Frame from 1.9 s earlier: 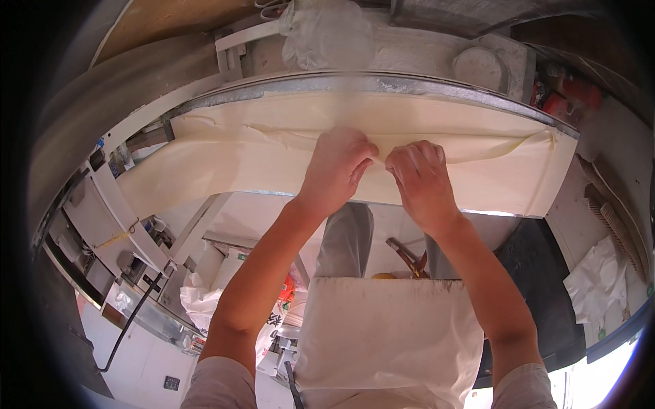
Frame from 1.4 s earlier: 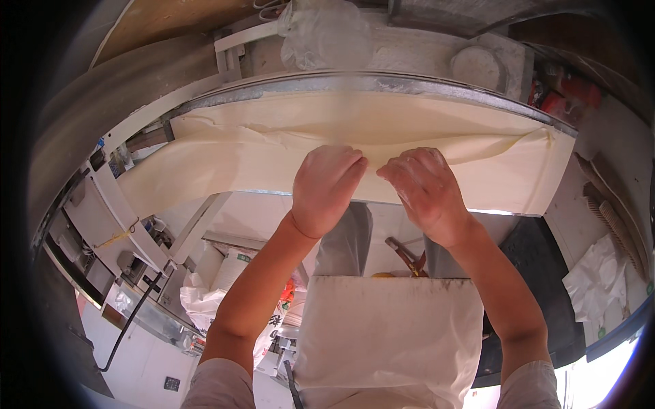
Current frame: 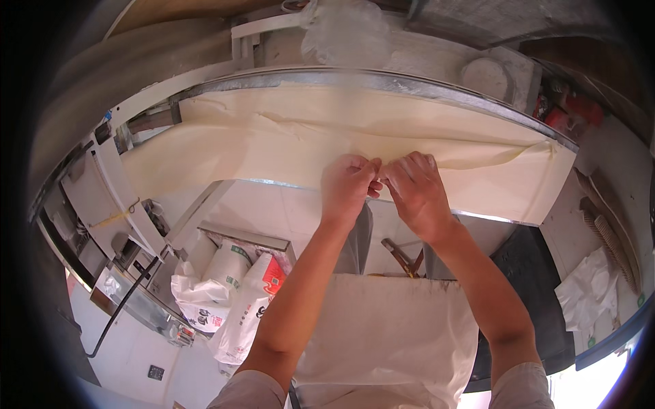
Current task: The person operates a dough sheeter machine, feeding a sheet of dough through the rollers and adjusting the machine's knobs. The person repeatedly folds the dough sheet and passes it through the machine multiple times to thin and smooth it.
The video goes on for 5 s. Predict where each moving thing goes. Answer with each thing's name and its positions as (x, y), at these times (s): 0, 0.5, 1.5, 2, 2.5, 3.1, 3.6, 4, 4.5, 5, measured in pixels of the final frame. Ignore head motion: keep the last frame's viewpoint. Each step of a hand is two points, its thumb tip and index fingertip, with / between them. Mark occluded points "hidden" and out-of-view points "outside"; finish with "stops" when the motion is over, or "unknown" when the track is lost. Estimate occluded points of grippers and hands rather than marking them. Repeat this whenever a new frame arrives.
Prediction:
long pale dough sheet: (358, 146) (347, 146) (320, 140) (314, 141) (302, 139) (287, 138) (283, 139) (278, 141) (277, 132) (314, 139)
left hand: (379, 160)/(375, 170) (355, 175)/(352, 171) (327, 160)/(339, 157) (328, 153)/(332, 152) (320, 173)/(312, 159) (290, 166)/(296, 156) (296, 173)/(300, 164) (283, 183)/(286, 179) (285, 140)/(287, 144) (303, 85)/(306, 82)
right hand: (397, 182)/(391, 177) (394, 187)/(389, 182) (348, 170)/(353, 168) (352, 179)/(350, 173) (337, 174)/(338, 169) (306, 163)/(304, 158) (307, 175)/(299, 170) (311, 188)/(287, 174) (306, 131)/(302, 127) (364, 118)/(360, 102)

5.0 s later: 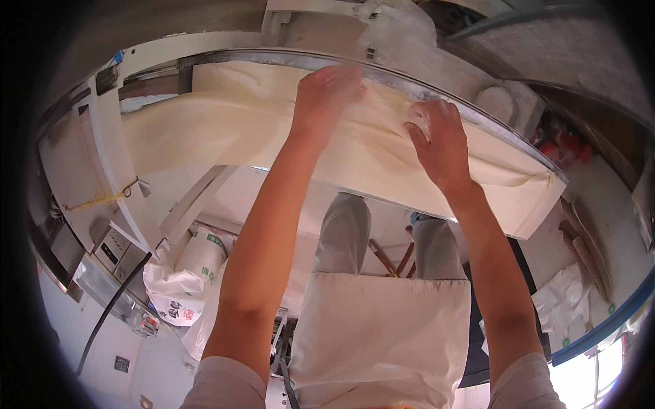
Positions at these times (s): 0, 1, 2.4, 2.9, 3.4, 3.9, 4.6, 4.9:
long pale dough sheet: (358, 138) (360, 139) (372, 142) (380, 144) (393, 147) (353, 140) (372, 131) (372, 131)
left hand: (359, 79)/(358, 77) (361, 78)/(356, 72) (394, 98)/(378, 94) (388, 80)/(387, 75) (380, 70)/(379, 67) (369, 54)/(362, 48) (341, 311)/(346, 308) (312, 328)/(317, 322)
right hand: (413, 127)/(415, 112) (383, 88)/(386, 83) (397, 74)/(396, 68) (425, 104)/(426, 93) (458, 129)/(464, 118) (502, 132)/(501, 126) (444, 304)/(446, 296) (368, 335)/(374, 325)

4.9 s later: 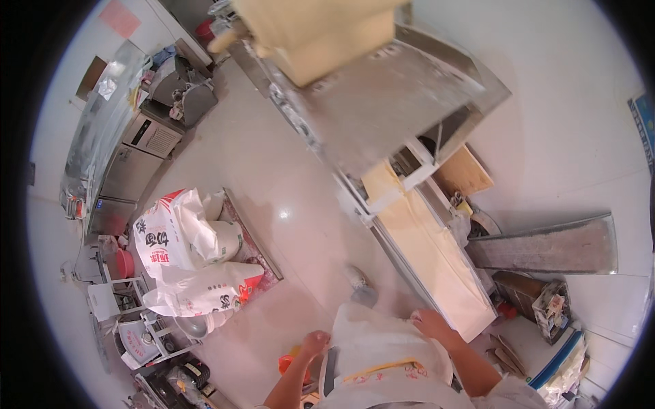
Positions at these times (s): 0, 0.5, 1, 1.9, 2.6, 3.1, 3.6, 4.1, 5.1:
left hand: (329, 337)/(329, 337) (247, 221)/(249, 214) (190, 174)/(194, 173) (210, 12)/(213, 12) (264, 7)/(269, 17) (262, 14)/(271, 12) (261, 18)/(271, 15) (240, 31)/(242, 32) (246, 32)/(250, 32)
right hand: (413, 322)/(415, 320) (274, 236)/(280, 233) (213, 106)/(218, 106) (258, 36)/(265, 41) (253, 38)/(259, 47) (250, 39)/(255, 45) stops

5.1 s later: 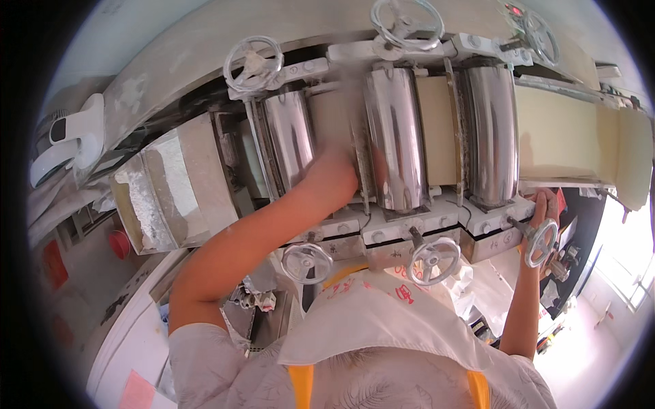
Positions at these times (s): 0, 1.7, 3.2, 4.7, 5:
silver spoked handwheel: (407, 20) (407, 20) (407, 20) (406, 34) (406, 38)
left hand: (336, 186)/(334, 178) (462, 255)/(399, 253) (452, 233)/(401, 243) (436, 70)/(386, 3) (433, 80)/(390, 11)
right hand: (544, 195)/(538, 192) (494, 203)/(486, 197) (439, 238)/(443, 231) (535, 206)/(529, 205) (535, 207)/(528, 206)

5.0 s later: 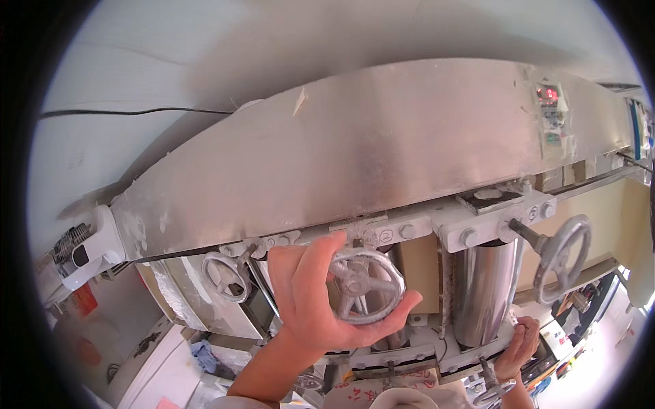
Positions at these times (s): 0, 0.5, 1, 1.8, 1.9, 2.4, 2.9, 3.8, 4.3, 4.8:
silver spoked handwheel: (563, 259) (563, 259) (563, 259) (563, 259) (563, 259) (563, 259) (563, 259) (540, 277) stops
left hand: (403, 292)/(344, 237) (405, 296)/(342, 243) (399, 293)/(342, 244) (398, 322)/(345, 326) (439, 336)/(433, 334) (549, 257)/(570, 202) (481, 301)/(483, 272) (405, 374)/(414, 354) (405, 378)/(420, 361) (416, 374)/(423, 359)
right hand: (524, 328)/(519, 322) (521, 332)/(517, 321) (523, 330)/(518, 325) (521, 321)/(520, 317) (520, 319)/(519, 316) (515, 322)/(517, 319) (533, 282)/(559, 192) (509, 295)/(525, 242) (514, 295)/(526, 246) (524, 285)/(527, 248)

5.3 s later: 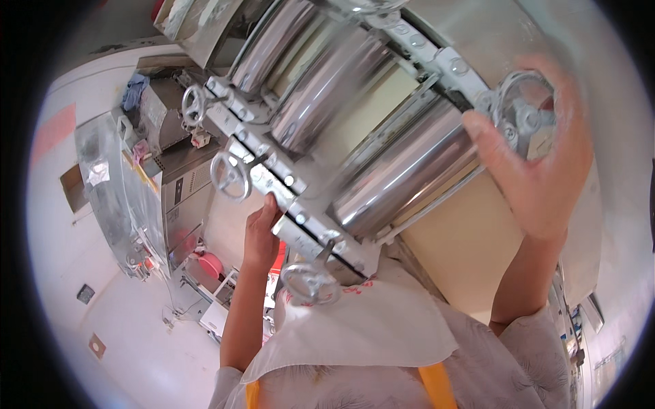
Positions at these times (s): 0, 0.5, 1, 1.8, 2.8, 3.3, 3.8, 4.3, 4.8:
left hand: (268, 196)/(290, 203) (276, 189)/(296, 197) (274, 191)/(289, 202) (273, 189)/(291, 191) (265, 197)/(271, 197) (273, 210)/(276, 211) (280, 215)/(283, 215) (272, 198)/(275, 197) (237, 171)/(237, 163)
right hand: (491, 111)/(527, 63) (297, 296)/(341, 247) (295, 267)/(330, 257) (300, 269)/(323, 254) (572, 157)/(577, 152) (573, 147)/(575, 146) (574, 146)/(573, 149) (599, 324)/(602, 290) (165, 227)/(170, 220)

